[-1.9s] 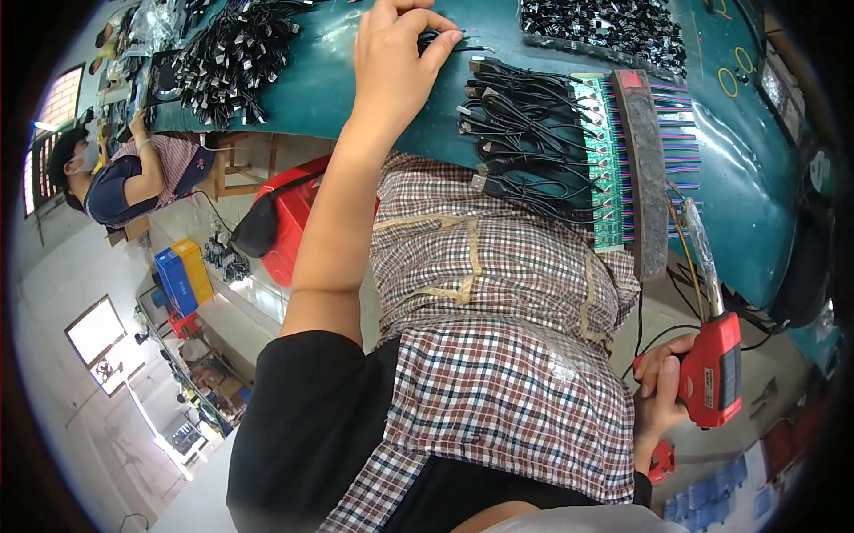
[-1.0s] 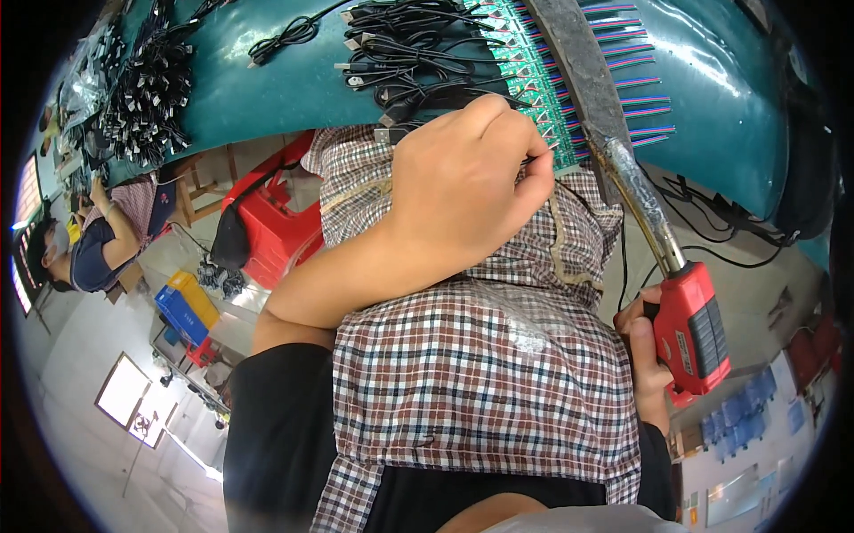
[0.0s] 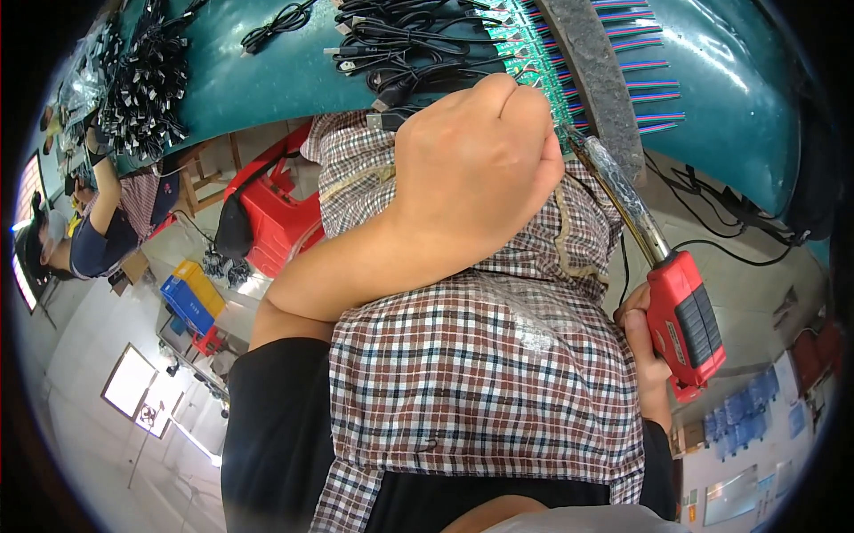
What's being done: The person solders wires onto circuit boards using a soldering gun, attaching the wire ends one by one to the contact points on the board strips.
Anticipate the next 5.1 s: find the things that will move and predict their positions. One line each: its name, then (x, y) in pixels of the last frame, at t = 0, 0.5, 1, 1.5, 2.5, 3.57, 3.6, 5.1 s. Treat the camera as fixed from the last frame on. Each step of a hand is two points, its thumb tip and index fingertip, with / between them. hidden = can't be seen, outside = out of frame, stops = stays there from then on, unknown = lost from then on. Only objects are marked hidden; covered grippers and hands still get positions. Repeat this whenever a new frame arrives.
red soldering gun: (681, 301) (687, 305) (691, 308) (685, 309) (702, 315) (753, 245) (754, 236) (737, 202)
coiled black USB cable: (276, 28) (276, 28) (276, 28) (276, 28) (276, 28) (493, 167) (504, 181) (445, 121)
left hand: (532, 133)/(530, 135) (532, 134)/(530, 137) (533, 138)/(535, 140) (538, 137)/(538, 141) (537, 142)/(541, 139) (551, 151)/(552, 134) (556, 164)/(557, 148) (581, 197)/(563, 191)
right hand: (620, 317)/(624, 296) (627, 313)/(639, 309) (634, 315)/(643, 309) (627, 325)/(634, 307) (641, 320)/(651, 316) (641, 241)/(676, 219) (633, 236)/(673, 209) (618, 202)/(668, 177)

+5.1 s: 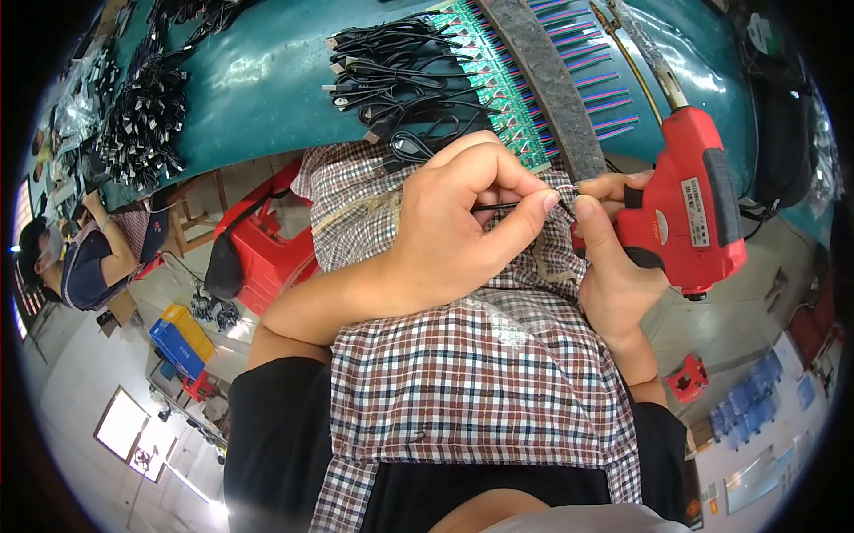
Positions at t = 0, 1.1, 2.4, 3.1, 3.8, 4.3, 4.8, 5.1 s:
red soldering gun: (690, 180) (676, 306) (669, 306) (661, 301) (661, 302) (671, 311) (690, 306) (717, 291)
left hand: (547, 200)/(531, 197) (514, 166)/(503, 171) (514, 165)/(502, 171) (517, 166)/(510, 174) (516, 171)/(510, 175) unknown
right hand: (582, 201)/(624, 171) (617, 316)/(628, 286) (615, 321)/(621, 314) (606, 323)/(611, 305) (609, 323)/(613, 312) (617, 323)/(622, 315) (631, 312)/(637, 314) (666, 291)/(663, 295)

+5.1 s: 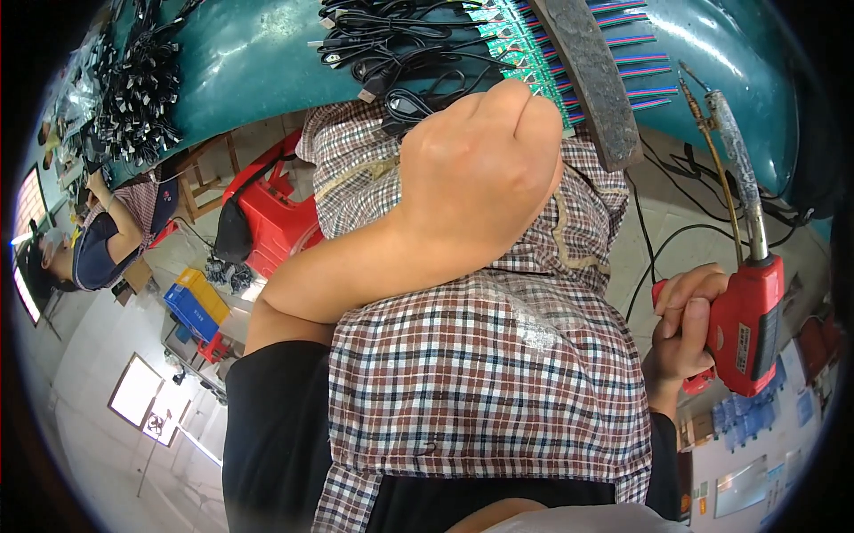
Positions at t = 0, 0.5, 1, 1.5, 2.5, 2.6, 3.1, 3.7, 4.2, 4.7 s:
red soldering gun: (749, 306) (772, 269) (734, 83) (761, 105) (810, 180) (808, 175) (803, 205) (830, 224) (735, 60) (680, 21)
dark metal bar with red end: (591, 59) (591, 59) (578, 39) (639, 36) (728, 98) (726, 98) (716, 112) (742, 82) (641, 42) (605, 20)
coiled black USB cable: (415, 105) (413, 105) (458, 120) hidden hidden hidden hidden hidden hidden hidden
left hand: (536, 134)/(531, 143) (533, 142)/(526, 141) (455, 11)/outside (465, 5)/outside (115, 61)/(116, 73) unknown
right hand: (695, 295)/(691, 299) (714, 259)/(716, 245) (617, 108)/(686, 57) (620, 74)/(692, 52) (722, 118)/(766, 129) (719, 116)/(764, 127) (699, 135)/(766, 141) (710, 113)/(790, 122) (620, 72)/(711, 47) (597, 49)/(676, 9)

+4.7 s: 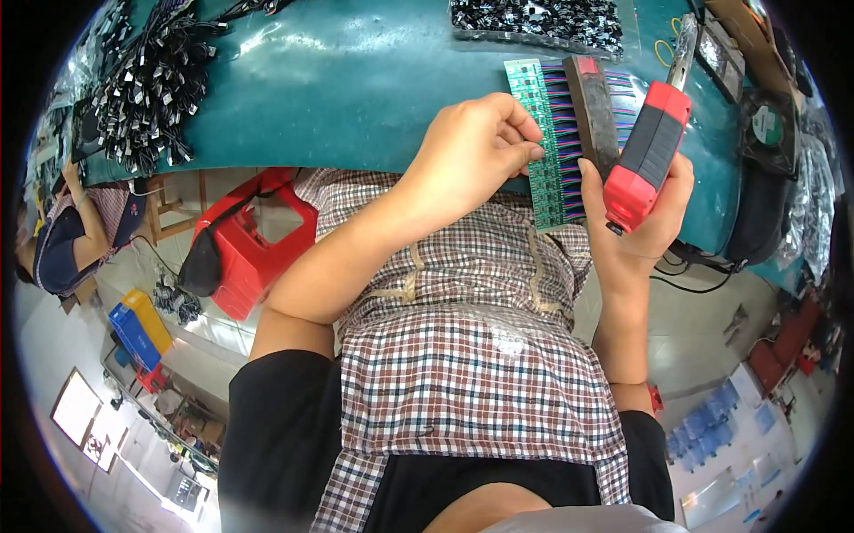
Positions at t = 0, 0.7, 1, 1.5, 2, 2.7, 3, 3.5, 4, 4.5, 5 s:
red soldering gun: (651, 147) (703, 202) (752, 255) (801, 356) (751, 305) (722, 286) (712, 274) (685, 234) (710, 232) (720, 231) (692, 272)
small black electronic component: hidden hidden hidden hidden hidden hidden (526, 108) (571, 255) (597, 258) (514, 97) (518, 96)
left hand: (535, 151)/(527, 140) outside (480, 0)/(470, 4) (489, 10)/(475, 5) outside outside (520, 95)/(514, 101) (556, 257)/(563, 240) (566, 273)/(584, 255) (499, 103)/(501, 94) (500, 100)/(503, 90)
right hand: (585, 160)/(651, 140) (625, 201)/(680, 180) (672, 242)/(717, 218) (785, 357)/(798, 341) (682, 300)/(714, 282) (635, 285)/(675, 262) (613, 281)/(658, 251) (569, 272)/(618, 222) (593, 279)/(645, 224) (658, 258)/(661, 201) (614, 299)/(638, 247)

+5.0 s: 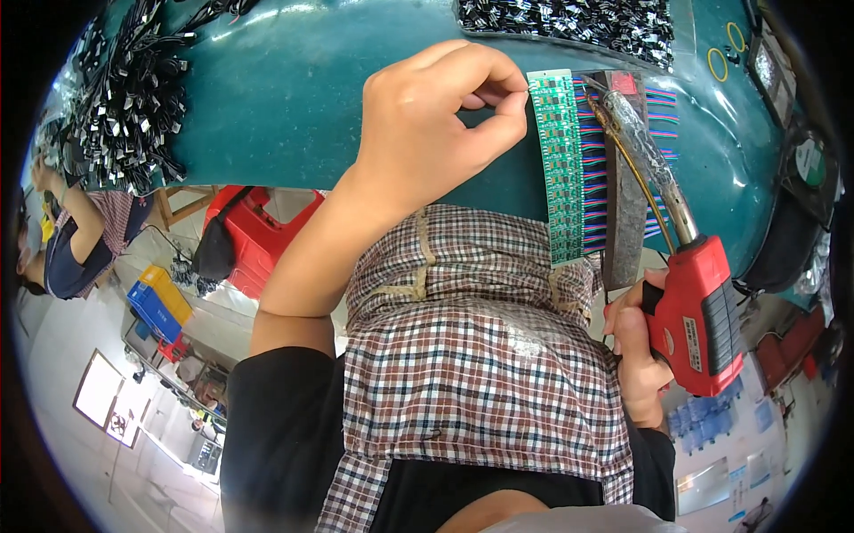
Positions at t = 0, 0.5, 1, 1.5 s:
red soldering gun: (699, 298) (689, 282) (687, 281) (690, 269)
right hand: (617, 311)/(649, 262) (616, 296)/(632, 259) (619, 293)/(630, 290) (620, 285)/(634, 290)

